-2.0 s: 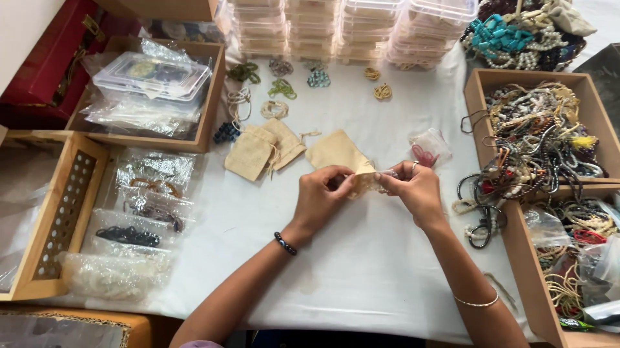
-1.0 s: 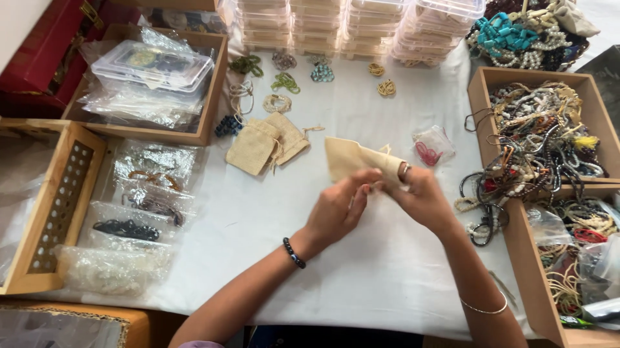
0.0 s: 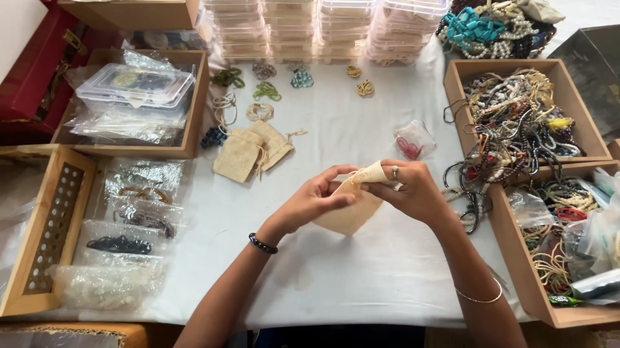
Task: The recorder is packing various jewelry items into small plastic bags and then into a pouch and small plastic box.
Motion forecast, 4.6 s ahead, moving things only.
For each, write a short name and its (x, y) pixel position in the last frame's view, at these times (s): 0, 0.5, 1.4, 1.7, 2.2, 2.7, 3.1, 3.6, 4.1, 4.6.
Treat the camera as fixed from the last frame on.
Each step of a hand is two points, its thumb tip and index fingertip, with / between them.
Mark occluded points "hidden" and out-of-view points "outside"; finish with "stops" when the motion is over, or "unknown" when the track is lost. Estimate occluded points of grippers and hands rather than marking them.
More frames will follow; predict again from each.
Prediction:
beige burlap drawstring pouch: (355, 200) (244, 193) stops
small plastic bag with red beads: (411, 144) (408, 146) (325, 183) (330, 186) (338, 181) (334, 184) (367, 146) (376, 148) (378, 165) hidden
beige burlap drawstring pouch: hidden hidden hidden hidden hidden hidden (345, 114) (344, 145) (336, 148) (342, 156)
left hand: (353, 198)/(359, 171) (217, 143)/(203, 137) (315, 174)/(331, 181) (289, 169)/(300, 162) outside outside (317, 124)/(320, 112) (323, 167)/(321, 163) (363, 168)/(355, 169) (382, 181)/(376, 177)
right hand: (368, 187)/(367, 176) (414, 145)/(427, 129) (333, 205)/(328, 183) (338, 189)/(337, 179) (350, 177)/(356, 172) (345, 182)/(349, 177) (380, 153)/(384, 150) (392, 152)/(393, 143) (387, 162)/(391, 156) (378, 172)/(374, 167)

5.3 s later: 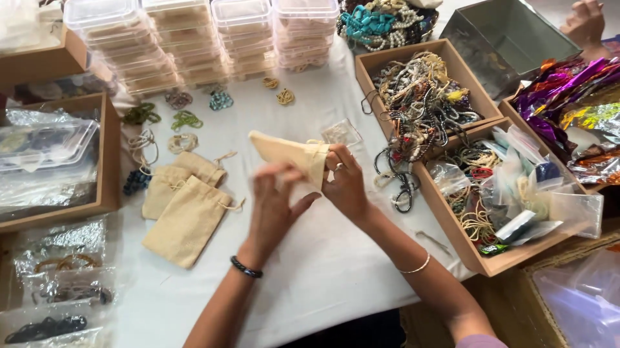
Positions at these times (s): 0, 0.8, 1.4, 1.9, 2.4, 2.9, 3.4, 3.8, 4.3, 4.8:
beige burlap drawstring pouch: (294, 157) (184, 211) (196, 209) stops
small plastic bag with white beads: (341, 134) (329, 137) (335, 131) (332, 140) (335, 134) (320, 154) (324, 150) (324, 142) (326, 137) (310, 171)
beige burlap drawstring pouch: hidden hidden hidden outside outside outside outside (149, 109) (271, 158) (264, 154)
left hand: (315, 190)/(300, 170) (231, 170)/(229, 162) outside outside outside outside unknown
right hand: (317, 169)/(323, 158) (337, 143)/(345, 125) (348, 130)/(351, 128) (343, 136)/(345, 137) (345, 137)/(352, 118) (329, 149)/(329, 137) (332, 146)/(332, 136) (335, 139)/(337, 126) (336, 138)/(331, 130) (317, 164)/(315, 162)

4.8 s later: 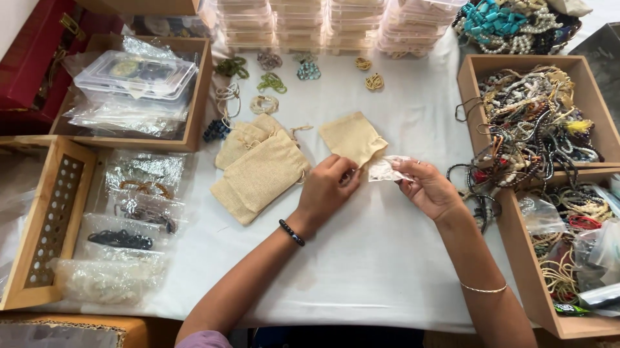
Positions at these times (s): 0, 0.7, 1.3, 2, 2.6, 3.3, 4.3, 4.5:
beige burlap drawstring pouch: (353, 139) (351, 142) (336, 151) (339, 154) (355, 129) (350, 145) (356, 155) (352, 156)
left hand: (359, 173)/(354, 169) (365, 174)/(360, 168) (363, 175)/(358, 170) (366, 178)/(360, 173) (359, 172)/(357, 162) (353, 163)/(347, 158) (366, 181)/(360, 174) (373, 186)/(368, 180)
right hand: (398, 165)/(395, 162) (389, 161)/(394, 160) (378, 171)/(377, 164) (377, 173)/(387, 167) (351, 197)/(359, 166) (373, 167)/(373, 163) (371, 168)/(387, 176) (375, 178)/(380, 180)

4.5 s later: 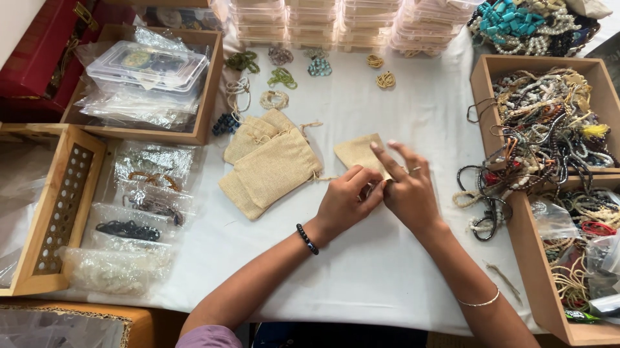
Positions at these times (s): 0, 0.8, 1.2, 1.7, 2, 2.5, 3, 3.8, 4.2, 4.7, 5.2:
beige burlap drawstring pouch: (363, 157) (384, 178) (491, 148) (387, 170) (439, 120) (377, 150) stops
left hand: (384, 188)/(379, 181) (334, 142)/(366, 140) (335, 142)/(376, 149) (374, 168)/(374, 149) (355, 151)/(365, 143) (351, 164)/(351, 153) (368, 178)/(366, 161) (384, 203)/(386, 182) (382, 199)/(384, 181) (345, 159)/(355, 150) (343, 161)/(349, 154)
right hand: (386, 179)/(390, 181) (413, 175)/(408, 169) (466, 161)/(462, 164) (423, 157)/(410, 165) (433, 154)/(437, 146) (424, 192)/(403, 188) (412, 184)/(389, 172) (408, 203)/(416, 190) (433, 174)/(435, 169) (375, 174)/(372, 165) (369, 188)/(374, 165)

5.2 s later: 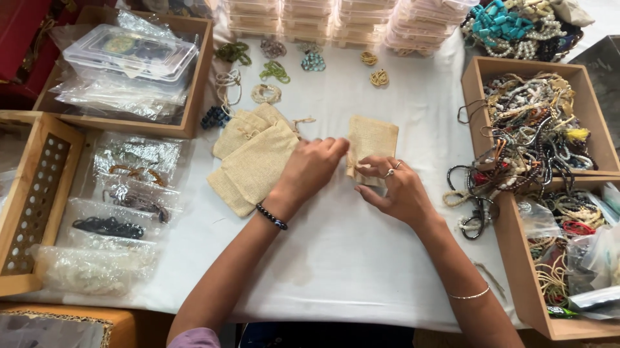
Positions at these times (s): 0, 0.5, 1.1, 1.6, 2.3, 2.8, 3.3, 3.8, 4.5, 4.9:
beige burlap drawstring pouch: (372, 148) (373, 145) (369, 152) (373, 152) (370, 156) (370, 154) (370, 154) (369, 161) (367, 160) (368, 169)
left hand: (335, 157)/(340, 151) (358, 166)/(367, 155) (353, 174)/(351, 175) (351, 187)/(355, 174) (358, 189)/(361, 164) (355, 169)/(358, 156) (358, 182)/(357, 164) (357, 171)/(354, 154) (349, 171)/(358, 157) (350, 172)/(354, 155)
right hand: (360, 186)/(367, 162) (377, 183)/(363, 172) (380, 153)/(371, 134) (380, 179)/(371, 172) (376, 169)/(377, 163) (376, 172)/(381, 157) (381, 186)/(382, 166) (388, 163)/(393, 159) (376, 168)/(377, 161) (373, 173)/(375, 155)

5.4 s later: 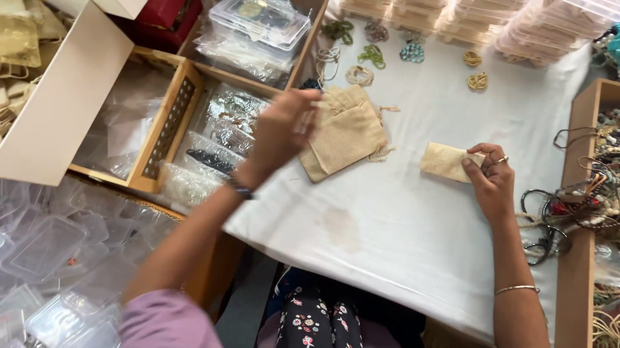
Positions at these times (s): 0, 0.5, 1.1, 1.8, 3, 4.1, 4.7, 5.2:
beige burlap drawstring pouch: (450, 162) (448, 164) (452, 167) (433, 184) (449, 192) (450, 166) (467, 137) hidden
clear plastic box with red sticker: hidden hidden (145, 159) (446, 128) (460, 180) (451, 164) (467, 135) hidden
left hand: (317, 115)/(318, 105) (162, 246)/(150, 211) (134, 169)/(157, 138) (438, 139)/(438, 114) (448, 141)/(459, 172) (438, 154)/(455, 156) (451, 159)/(439, 111) (459, 163)/(472, 151)
right hand: (468, 160)/(473, 153) (464, 164)/(470, 166) (465, 168)/(473, 149) (453, 181)/(448, 153) (471, 183)/(471, 172) (458, 196)/(465, 161) (485, 153)/(500, 132) unknown

